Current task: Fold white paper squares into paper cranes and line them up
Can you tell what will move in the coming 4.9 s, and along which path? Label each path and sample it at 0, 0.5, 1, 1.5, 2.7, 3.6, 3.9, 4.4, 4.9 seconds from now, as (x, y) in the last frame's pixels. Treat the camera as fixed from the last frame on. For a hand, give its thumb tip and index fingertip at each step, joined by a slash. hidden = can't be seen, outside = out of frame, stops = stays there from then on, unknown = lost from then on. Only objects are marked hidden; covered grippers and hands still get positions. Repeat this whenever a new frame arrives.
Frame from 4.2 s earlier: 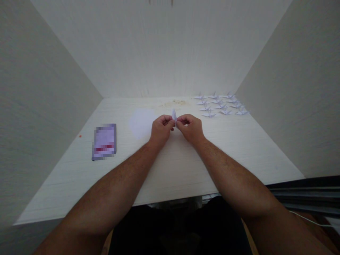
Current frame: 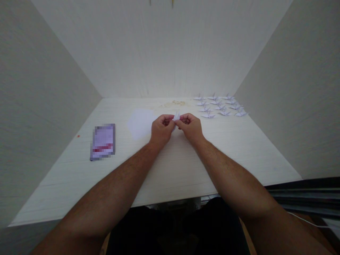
partly folded white paper crane: (177, 118) (176, 119) (176, 122) (177, 126) (176, 121) (175, 119) (177, 122) stops
left hand: (175, 121)/(174, 118) (178, 121)/(176, 122) (179, 122)/(175, 125) (180, 126)/(176, 130) (179, 123)/(174, 125) (178, 124)/(175, 118) (176, 124)/(174, 123) (177, 124)/(175, 124) (177, 124)/(172, 123)
right hand: (174, 121)/(179, 120) (175, 122)/(179, 122) (179, 120)/(179, 118) (181, 124)/(182, 121) (177, 120)/(180, 121) stops

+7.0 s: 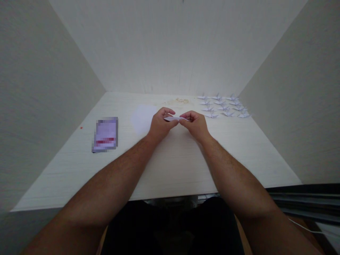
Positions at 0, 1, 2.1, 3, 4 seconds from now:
left hand: (179, 123)/(174, 115) (180, 122)/(175, 119) (180, 123)/(176, 120) (179, 121)/(178, 121) (179, 120)/(175, 119)

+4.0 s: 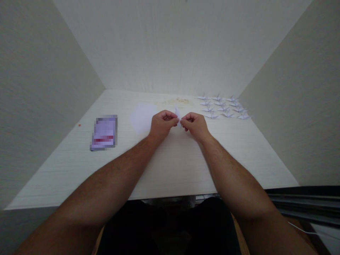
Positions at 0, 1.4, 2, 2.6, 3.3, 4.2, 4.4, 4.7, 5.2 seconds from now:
partly folded white paper crane: (178, 118) (180, 119) (180, 119) (180, 118) (181, 122) (181, 126) (180, 124) (178, 119) (177, 119)

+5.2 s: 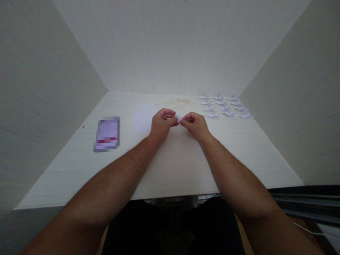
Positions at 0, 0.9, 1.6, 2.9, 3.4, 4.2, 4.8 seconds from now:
left hand: (179, 118)/(174, 114) (182, 119)/(179, 120) (181, 118)/(180, 117) (178, 118)/(178, 118) stops
right hand: (180, 121)/(183, 122) (179, 120)/(184, 126) (182, 119)/(183, 119) (181, 120)/(181, 115) (181, 119)/(183, 120) (180, 121)/(182, 121) (181, 123)/(180, 120)

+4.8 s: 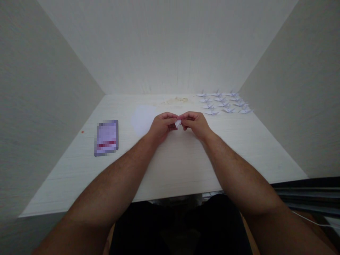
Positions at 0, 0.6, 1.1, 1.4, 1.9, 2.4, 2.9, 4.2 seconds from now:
right hand: (180, 122)/(179, 119) (178, 119)/(181, 118) (178, 121)/(184, 123) (181, 118)/(185, 112) (180, 119)/(183, 116) (180, 119)/(182, 118) stops

